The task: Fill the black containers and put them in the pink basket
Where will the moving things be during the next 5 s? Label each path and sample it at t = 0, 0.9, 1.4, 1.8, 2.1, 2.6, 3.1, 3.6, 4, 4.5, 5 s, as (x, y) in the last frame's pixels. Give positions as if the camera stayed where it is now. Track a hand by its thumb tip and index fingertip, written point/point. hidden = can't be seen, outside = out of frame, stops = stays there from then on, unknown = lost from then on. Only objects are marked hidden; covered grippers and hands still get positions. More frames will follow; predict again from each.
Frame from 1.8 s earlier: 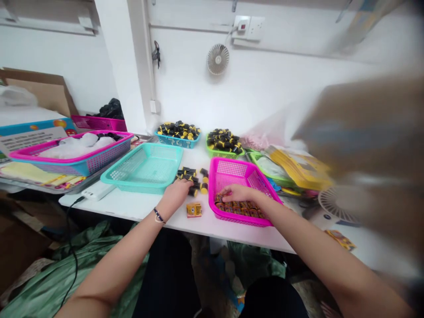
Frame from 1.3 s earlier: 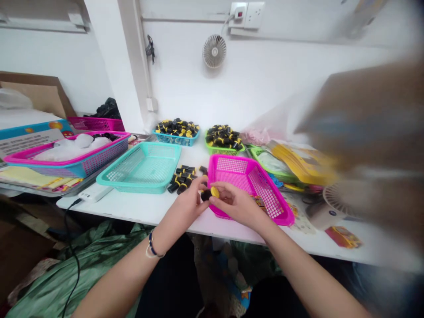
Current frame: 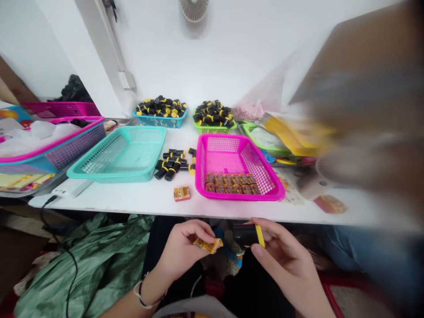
black container with yellow lid: (248, 234) (236, 243) (218, 261) (207, 244) (220, 259) (209, 262) (210, 264) (210, 266) (207, 262) (239, 167) (247, 167)
yellow printed label sleeve: (208, 245) (214, 247) (213, 262) (204, 246) (219, 263) (205, 268) hidden hidden hidden (238, 168) (247, 168)
left hand: (221, 247)/(210, 248) (213, 250)/(212, 225) (227, 277)/(216, 229) (222, 255)/(196, 216) (230, 263)/(211, 219) (232, 282)/(218, 222) (237, 283)/(218, 221) (236, 308)/(225, 227) (229, 298)/(224, 223) (187, 208)/(182, 192) (185, 197)/(190, 193)
right hand: (250, 243)/(253, 221) (240, 250)/(235, 226) (225, 274)/(226, 250) (222, 270)/(218, 239) (222, 267)/(219, 244) (212, 290)/(210, 266) (219, 279)/(205, 264) (221, 292)/(207, 272) (218, 280)/(204, 265) (239, 175)/(236, 163) (246, 167)/(244, 162)

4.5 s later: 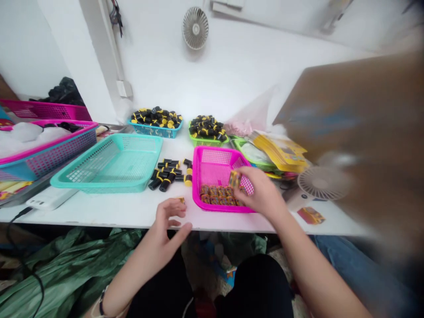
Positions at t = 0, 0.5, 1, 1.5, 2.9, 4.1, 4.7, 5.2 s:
black container with yellow lid: hidden hidden hidden hidden (258, 228) (247, 249) (219, 260) (225, 261)
yellow printed label sleeve: hidden hidden (178, 202) (181, 205) (221, 242) (222, 259) (212, 262) (217, 265)
left hand: (186, 220)/(181, 203) (180, 208)/(186, 204) (181, 208)/(181, 214) (179, 206)/(184, 200) (214, 235)/(219, 229) (216, 254)/(224, 236) (227, 276)/(229, 249) (221, 280)/(234, 273)
right hand: (235, 187)/(232, 175) (238, 179)/(236, 174) (233, 174)/(232, 169) (204, 193)/(202, 193) (253, 231)/(251, 213) (262, 250)/(246, 228) (226, 284)/(236, 242) (233, 264)/(228, 243)

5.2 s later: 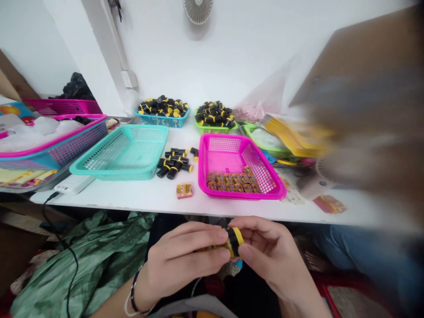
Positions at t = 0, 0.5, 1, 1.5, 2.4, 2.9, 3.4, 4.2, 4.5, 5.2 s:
black container with yellow lid: (227, 243) (224, 229) (207, 215) (205, 234) (203, 243) (242, 159) (241, 169) stops
black container with yellow lid: hidden hidden hidden hidden hidden hidden hidden (242, 205) (267, 226) (263, 228)
yellow printed label sleeve: (219, 246) (215, 232) (206, 216) (200, 239) (233, 176) (242, 160) (241, 170) stops
left hand: (222, 261)/(235, 254) (213, 243)/(224, 238) (221, 226)/(209, 198) (226, 256)/(218, 199) (227, 275)/(221, 200) (184, 215)/(191, 210) (196, 166)/(194, 161) (189, 190)/(193, 191) (187, 194)/(191, 197) (181, 187)/(184, 189)
right hand: (235, 246)/(231, 226) (234, 245)/(236, 217) (212, 231)/(215, 206) (212, 250)/(206, 237) (208, 267)/(199, 250) (239, 158)/(239, 154) (234, 161)/(232, 158) (240, 207)/(236, 190) (264, 230)/(261, 210) (263, 232)/(258, 214)

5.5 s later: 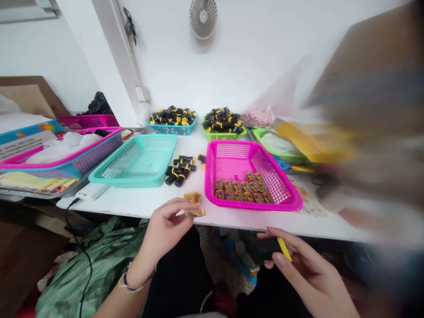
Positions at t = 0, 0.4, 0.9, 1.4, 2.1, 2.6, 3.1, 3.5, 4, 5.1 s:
black container with yellow lid: (273, 248) (274, 242) (262, 247) (247, 256) (220, 259) (226, 259) (223, 255) (224, 254) (228, 262) (225, 250)
yellow printed label sleeve: (194, 212) (224, 249) (233, 275) (228, 266) (214, 261) (220, 263) (217, 258) (219, 258) (224, 266) (223, 256)
left hand: (192, 212)/(197, 204) (227, 246)/(225, 246) (227, 270)/(237, 254) (226, 275)/(228, 261) (230, 277)/(233, 255) (226, 269)/(228, 250) (224, 266)/(224, 247) (222, 267)/(225, 247) (221, 274)/(228, 256) (229, 253)/(234, 244)
right hand: (272, 253)/(266, 230) (274, 243)/(273, 218) (272, 243)/(256, 222) (242, 265)/(241, 236) (232, 274)/(234, 233) (233, 266)/(231, 241) (230, 267)/(233, 239) (230, 268)/(231, 238) (235, 266)/(234, 245) (231, 265)/(224, 238)

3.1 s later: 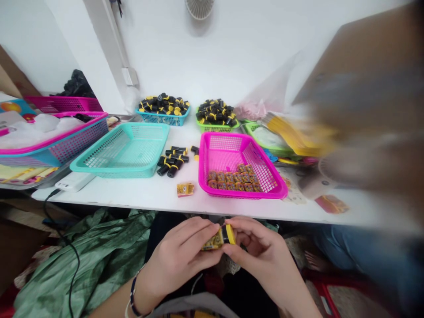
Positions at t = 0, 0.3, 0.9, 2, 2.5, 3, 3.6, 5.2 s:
black container with yellow lid: (217, 238) (218, 237) (222, 244) (219, 234) (210, 250) (214, 247) (216, 253) hidden
yellow printed label sleeve: (213, 240) (215, 240) (219, 247) (219, 237) (210, 256) (212, 255) hidden hidden
left hand: (218, 248)/(219, 230) (217, 248)/(219, 231) (215, 255)/(222, 238) (224, 235)/(228, 228) (234, 264)/(224, 260) (242, 282)/(232, 210) (245, 287)/(235, 210) (182, 169)/(185, 166)
right hand: (224, 248)/(228, 223) (224, 249)/(225, 223) (229, 247)/(228, 229) (224, 247)/(219, 222) (221, 265)/(209, 228) (214, 275)/(211, 248) (224, 279)/(219, 256) unknown

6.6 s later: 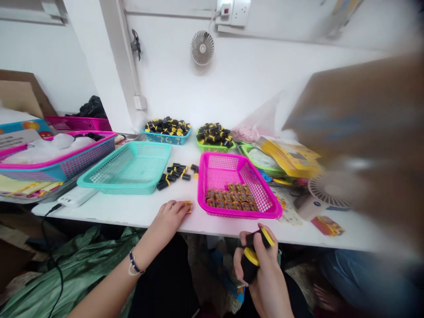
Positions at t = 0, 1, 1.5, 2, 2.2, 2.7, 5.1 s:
black container with yellow lid: (260, 238) (261, 263) (258, 261) (241, 266) (224, 264) (218, 262) (213, 278)
black container with yellow lid: (250, 264) (290, 252) (292, 252) (280, 265) (268, 265) (272, 275) outside
yellow printed label sleeve: (188, 207) (215, 266) (237, 275) (228, 270) (221, 263) (216, 262) hidden
left hand: (182, 212)/(192, 208) (226, 265)/(220, 260) (225, 273)/(229, 230) (236, 287)/(207, 222) (235, 281)/(200, 217) (228, 281)/(195, 228) outside/(222, 239)
right hand: (256, 231)/(257, 224) (270, 246)/(290, 239) (275, 242)/(294, 239) (258, 259)/(283, 260) (258, 256)/(277, 254) (233, 268)/(257, 275) outside/(219, 280)

